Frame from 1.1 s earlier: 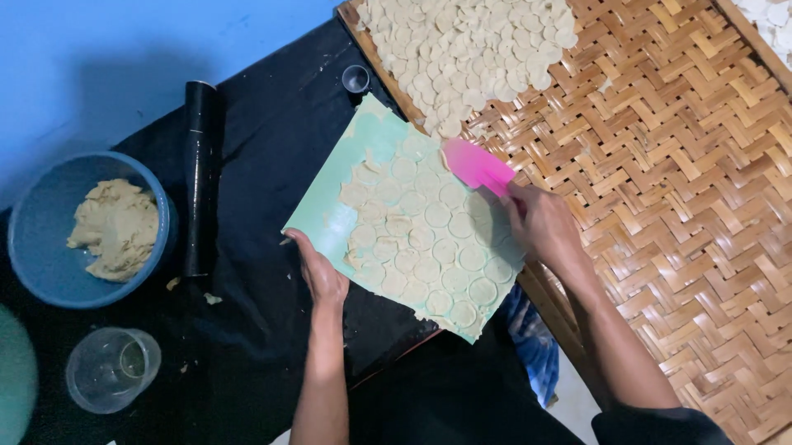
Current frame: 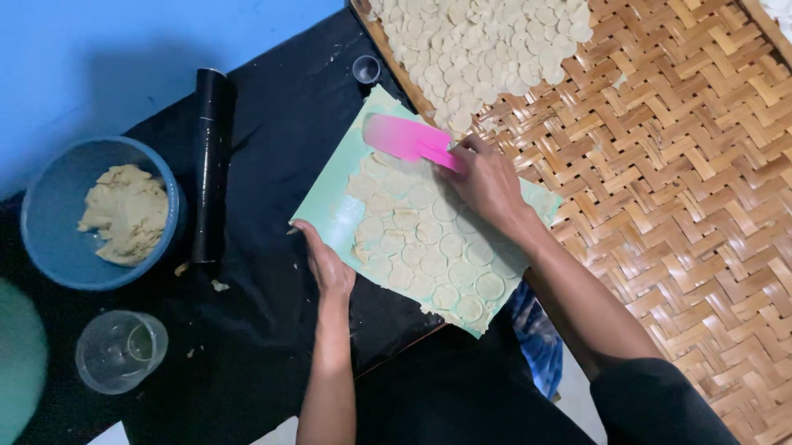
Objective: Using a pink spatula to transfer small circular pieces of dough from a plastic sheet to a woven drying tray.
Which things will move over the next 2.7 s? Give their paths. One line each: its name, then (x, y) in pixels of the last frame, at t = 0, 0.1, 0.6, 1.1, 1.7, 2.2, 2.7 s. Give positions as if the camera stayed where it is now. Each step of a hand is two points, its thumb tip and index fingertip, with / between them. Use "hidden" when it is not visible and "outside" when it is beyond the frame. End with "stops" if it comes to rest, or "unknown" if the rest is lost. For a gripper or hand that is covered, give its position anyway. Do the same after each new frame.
pink spatula: (415, 140) (417, 136) (418, 132) (414, 136) (454, 97) (496, 70) (545, 51)
small round dough piece: hidden hidden hidden hidden hidden (476, 131) (503, 111)
right hand: (439, 170)/(451, 159) (444, 166)/(453, 158) (447, 159)/(453, 140) (448, 167)/(451, 152) (460, 141)/(464, 135) (483, 120)/(488, 118) (520, 102)/(523, 102)

